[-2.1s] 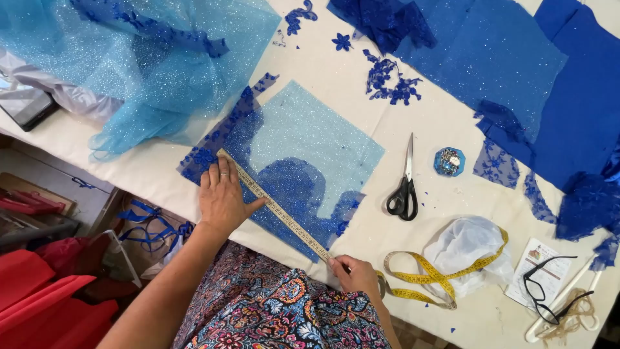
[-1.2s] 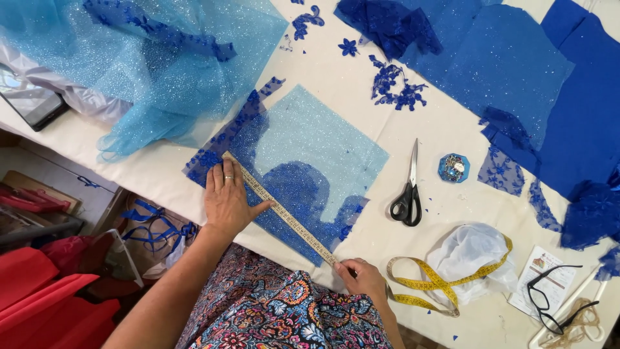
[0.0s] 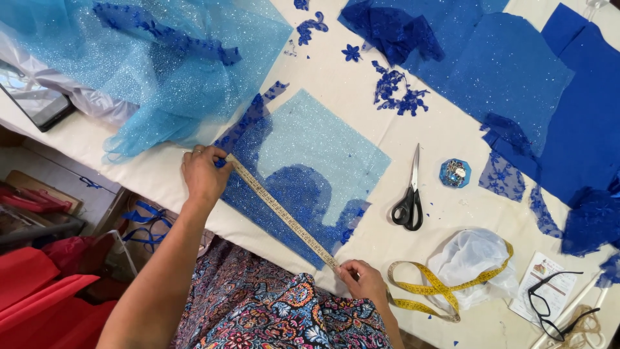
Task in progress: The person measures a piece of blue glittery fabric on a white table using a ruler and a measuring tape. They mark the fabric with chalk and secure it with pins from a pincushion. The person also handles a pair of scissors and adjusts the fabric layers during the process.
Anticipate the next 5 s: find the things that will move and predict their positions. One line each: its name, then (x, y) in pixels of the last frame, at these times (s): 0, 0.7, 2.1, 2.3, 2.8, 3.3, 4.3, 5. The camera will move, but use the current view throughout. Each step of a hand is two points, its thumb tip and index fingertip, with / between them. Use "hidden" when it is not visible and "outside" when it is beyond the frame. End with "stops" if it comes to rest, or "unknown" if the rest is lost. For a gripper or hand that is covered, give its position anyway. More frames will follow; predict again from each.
yellow and white measuring tape: (300, 232) (297, 230) (299, 228) (299, 228) (300, 228) (300, 228) (285, 217) (284, 216)
white tailor's chalk: hidden hidden (362, 278) (362, 272) (361, 258) (360, 243) (236, 155) (236, 154)
left hand: (233, 162)/(224, 156) (227, 155)/(222, 158) (264, 190)/(237, 161) (267, 192)/(237, 160) (273, 199)/(237, 160) (274, 199)/(237, 161) (271, 206)/(237, 167) (271, 206)/(237, 163)
right hand: (339, 268)/(339, 273) (336, 268)/(336, 272) (344, 272)/(343, 271) (343, 270)/(341, 267) (342, 270)/(347, 271) (355, 248)/(348, 235) (238, 156)/(240, 152) (235, 158)/(237, 156)

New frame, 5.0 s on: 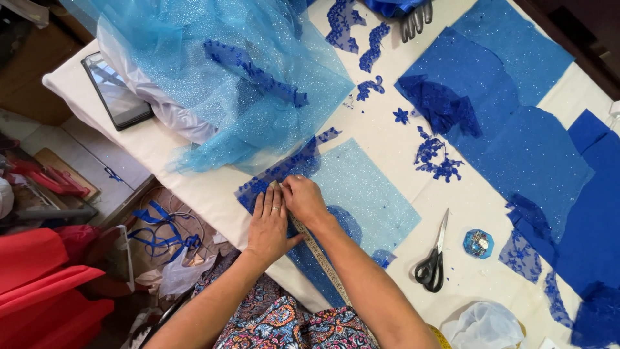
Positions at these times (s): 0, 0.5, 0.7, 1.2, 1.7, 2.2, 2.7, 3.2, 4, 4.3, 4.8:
yellow and white measuring tape: (318, 254) (318, 254) (318, 255) (320, 257) (322, 257) (323, 260) (327, 264) (329, 266) (326, 266) (326, 266) (290, 207)
white tailor's chalk: (282, 185) (281, 184) (284, 190) (285, 192) (289, 198) (295, 207) (332, 241) (301, 209) hidden hidden (303, 218)
left hand: (306, 241)/(283, 194) (308, 240)/(284, 194) (308, 241)/(284, 195) (306, 240)/(285, 195) (307, 241)/(286, 198) (306, 240)/(285, 198) (315, 241)/(289, 203) (313, 264)/(306, 230) stops
right hand: (281, 189)/(282, 187) (282, 188)/(282, 186) (286, 196)/(287, 194) (287, 195)/(288, 194) (291, 200)/(292, 200) (298, 211)/(298, 211) (334, 245)/(333, 242) (302, 214)/(303, 210) (295, 210)/(295, 209) (295, 211)/(296, 210) (303, 223)/(303, 221)

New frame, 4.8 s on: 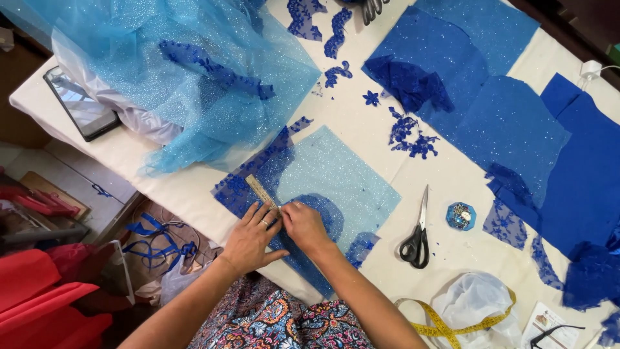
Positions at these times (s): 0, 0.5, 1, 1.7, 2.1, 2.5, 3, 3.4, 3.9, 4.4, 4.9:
yellow and white measuring tape: (266, 199) (265, 197) (295, 236) (277, 210) (277, 208) (276, 209) (319, 259) (323, 265) stops
white tailor's chalk: (281, 208) (289, 215) (297, 222) (291, 220) (290, 220) (288, 217) (357, 240) (364, 261) (371, 265) (364, 266) (363, 283)
left hand: (292, 255)/(284, 222) (291, 254)/(283, 222) (292, 252)/(283, 221) (301, 271)/(295, 241) (301, 271)/(296, 240) (302, 271)/(297, 240) (306, 273)/(304, 243) (315, 302)/(318, 270) (312, 302)/(318, 267) (311, 301)/(316, 266) (294, 248)/(281, 217)
right hand: (281, 213)/(282, 212) (277, 210)/(279, 209) (299, 227)/(297, 226) (292, 224)/(294, 223) (291, 226)/(293, 225) (289, 224)/(291, 223) (358, 247)/(360, 241) (365, 268)/(367, 262) (373, 271)/(374, 267) (367, 272)/(367, 267) (368, 286)/(365, 277)

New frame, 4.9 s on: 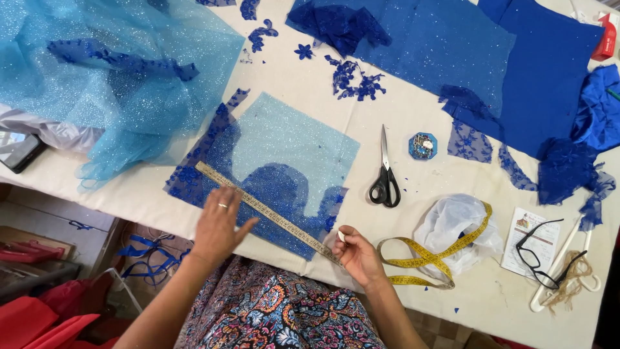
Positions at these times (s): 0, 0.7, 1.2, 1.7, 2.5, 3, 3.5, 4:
yellow and white measuring tape: (295, 231) (293, 228) (263, 208) (264, 208) (280, 219) stops
white tailor's chalk: (341, 236) (310, 226) (286, 218) (282, 215) (304, 232) (301, 228) (318, 236) (313, 236)
left hand: (260, 220)/(241, 194) (291, 263)/(291, 230) (294, 264)/(292, 228) (295, 264)/(292, 229) (303, 276)/(308, 241) (303, 275)/(309, 242) (302, 279)/(311, 245) (307, 277)/(315, 242)
right hand: (345, 237)/(341, 230) (315, 229)/(311, 222) (289, 223)/(287, 218) (287, 220)/(284, 216) (311, 241)/(306, 230) (306, 235)/(304, 228) (323, 244)/(319, 234) (320, 244)/(316, 235)

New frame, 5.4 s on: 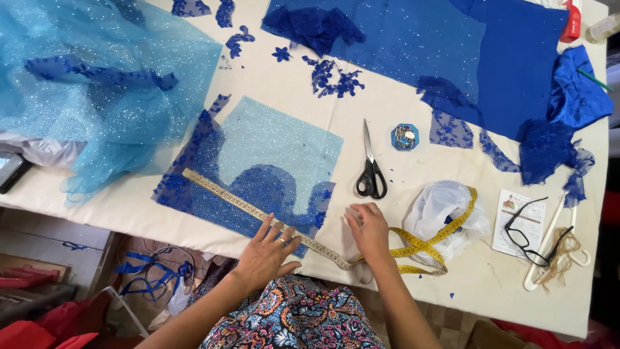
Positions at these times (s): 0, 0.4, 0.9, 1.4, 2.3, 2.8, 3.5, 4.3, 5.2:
yellow and white measuring tape: (304, 239) (289, 232) (280, 225) (270, 220) (422, 222) (407, 234) stops
white tailor's chalk: hidden (350, 222) (350, 222) (350, 222) (350, 222) (350, 222) (350, 222) (350, 220) (313, 239)
black-handled scissors: (371, 165) (376, 155) (382, 139) stops
left hand: (303, 266)/(301, 238) (269, 246)/(262, 221) (188, 216)/(177, 200) (189, 186)/(182, 172) (199, 207)/(198, 194) (197, 221)/(210, 202) (199, 224)/(208, 189) (284, 265)/(298, 240) (293, 268)/(306, 242)
right hand: (347, 215)/(351, 207) (354, 179)/(355, 179) (315, 244)/(319, 235) (315, 250)/(320, 249) (461, 195)/(468, 201) (287, 264)/(293, 249) (287, 260)/(294, 247) (349, 223)/(357, 215) (313, 239)/(314, 238)

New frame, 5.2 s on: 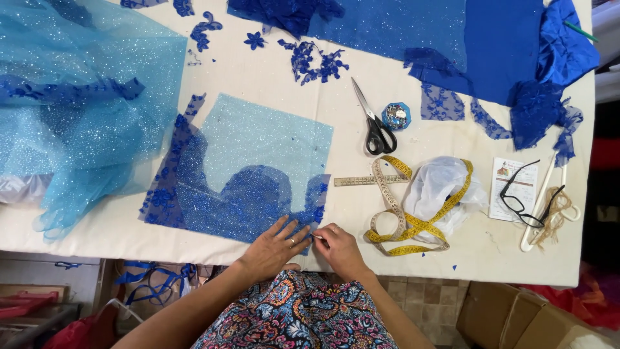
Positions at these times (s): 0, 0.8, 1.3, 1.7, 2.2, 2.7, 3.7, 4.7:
white tailor's chalk: (315, 236) (314, 238) (316, 240) (315, 239) (311, 251) hidden hidden (344, 210)
blue octagonal pin holder: (396, 116) (396, 116) (396, 116) (396, 116) (396, 116) (396, 116) (396, 116) (308, 116)
left hand: (299, 269)/(308, 240) (298, 270)/(309, 240) (300, 271)/(309, 242) (299, 271)/(309, 240) (203, 253)/(207, 226) (189, 236)/(198, 204) (194, 236)/(187, 200) (181, 237)/(175, 238)
right hand: (315, 237)/(315, 235) (317, 240)/(316, 238) (319, 241)/(318, 240) (319, 242)/(318, 240) (311, 251)/(313, 254) (281, 254)/(285, 239) (344, 196)/(345, 201) (304, 135)/(314, 108)

